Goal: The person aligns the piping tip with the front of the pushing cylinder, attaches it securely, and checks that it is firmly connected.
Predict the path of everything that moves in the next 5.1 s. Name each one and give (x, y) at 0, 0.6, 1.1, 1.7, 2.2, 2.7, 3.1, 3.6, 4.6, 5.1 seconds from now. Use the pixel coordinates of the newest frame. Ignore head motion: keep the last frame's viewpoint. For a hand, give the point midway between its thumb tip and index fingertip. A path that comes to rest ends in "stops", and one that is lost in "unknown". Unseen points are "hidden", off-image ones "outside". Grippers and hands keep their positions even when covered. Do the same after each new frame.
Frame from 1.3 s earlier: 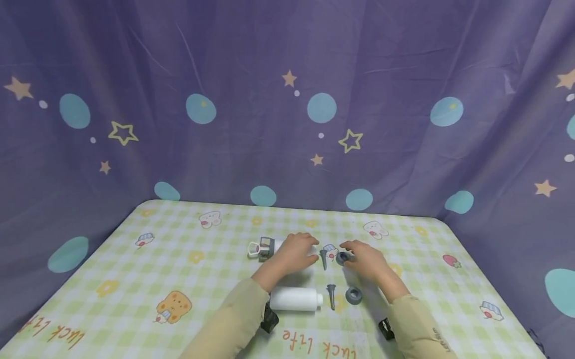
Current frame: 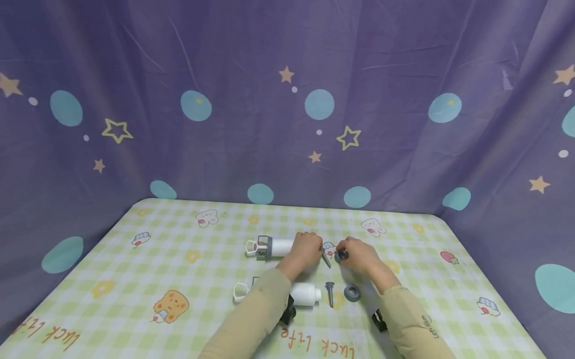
long gray piping tip: (325, 258) (329, 256) (326, 245) (323, 238) (321, 236) (321, 235) (322, 236) (327, 240) (333, 247) (331, 247)
gray screw ring: (341, 255) (342, 251) (341, 245) (333, 240) (327, 238) (324, 235) (323, 235) (324, 236) (326, 244) (324, 243)
left hand: (314, 252) (317, 246) (312, 241) (310, 237) (309, 236) (311, 237) (314, 239) (315, 239) (290, 244) (283, 243)
right hand: (333, 257) (336, 251) (333, 245) (326, 239) (320, 238) (316, 236) (314, 236) (316, 237) stops

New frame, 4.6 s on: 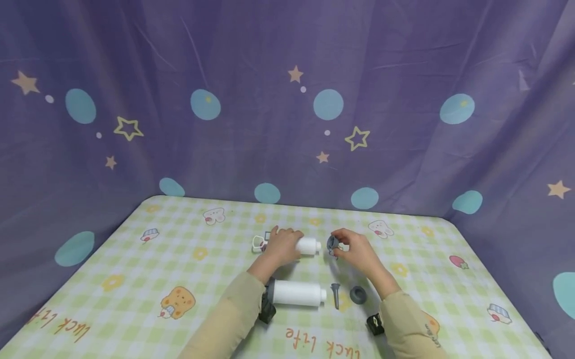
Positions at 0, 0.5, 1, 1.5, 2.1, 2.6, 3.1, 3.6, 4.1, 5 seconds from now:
white piping cylinder with gray handle: (287, 244) (283, 242) (285, 238) stops
gray screw ring: (332, 244) (331, 244) (326, 241) (323, 238) stops
left hand: (296, 244) (289, 242) (291, 237) stops
right hand: (325, 242) (323, 242) (319, 241) (316, 238) (313, 238) (312, 239) (313, 239) (313, 239) (314, 239) (316, 233)

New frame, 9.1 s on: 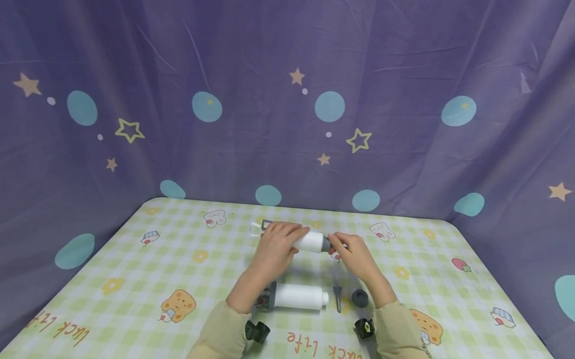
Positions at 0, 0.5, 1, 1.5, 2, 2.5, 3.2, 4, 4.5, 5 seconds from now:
left hand: (296, 240) (294, 238) (294, 238) (295, 239) (296, 241) (299, 242) (297, 245) (296, 245) (300, 247) (323, 264)
right hand: (321, 242) (316, 241) (317, 242) (317, 242) (317, 242) (317, 241) (316, 247) (316, 249) (330, 245) (339, 262)

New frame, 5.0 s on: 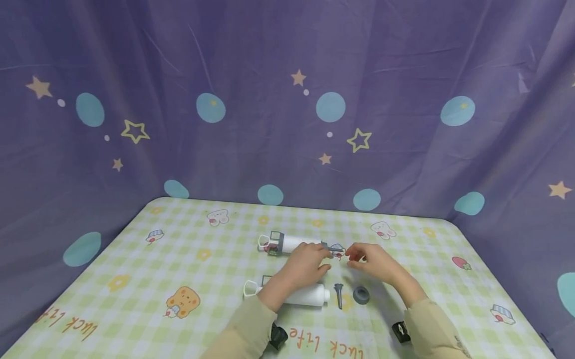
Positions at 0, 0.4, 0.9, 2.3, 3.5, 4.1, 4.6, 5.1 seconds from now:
long gray piping tip: (339, 294) (339, 294) (339, 294) (334, 282) (314, 241) (315, 239) (318, 240) (321, 243)
gray screw ring: (361, 294) (361, 294) (361, 294) (349, 281) (328, 248) (326, 243) stops
left hand: (324, 261) (334, 283) (334, 288) (326, 272) (302, 243) (303, 241) (307, 243) (310, 245)
right hand: (340, 259) (345, 273) (349, 288) (344, 280) (321, 248) (319, 243) stops

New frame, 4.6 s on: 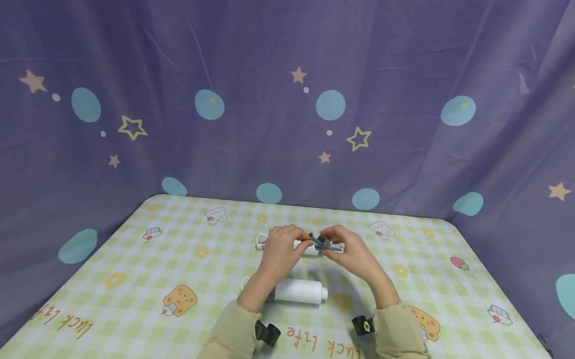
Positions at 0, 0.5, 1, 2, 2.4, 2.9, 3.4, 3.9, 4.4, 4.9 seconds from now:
white piping cylinder with gray handle: (287, 290) (287, 290) (287, 290) (287, 290) (287, 290) (286, 292) (284, 289) (284, 265) (287, 250) (285, 246)
long gray piping tip: (316, 240) (320, 243) (321, 243) (333, 252) hidden hidden hidden hidden (338, 258) (336, 249)
gray screw ring: (323, 242) (321, 242) (321, 242) (332, 251) (335, 268) (332, 279) (332, 270) (331, 264) (329, 255) (325, 247)
left hand: (305, 243) (309, 245) (312, 247) (307, 254) (309, 274) (307, 293) (304, 289) (303, 264) (305, 253) (305, 247)
right hand: (315, 244) (313, 244) (311, 244) (323, 251) (326, 269) (325, 279) (324, 271) (323, 266) (318, 255) (317, 247)

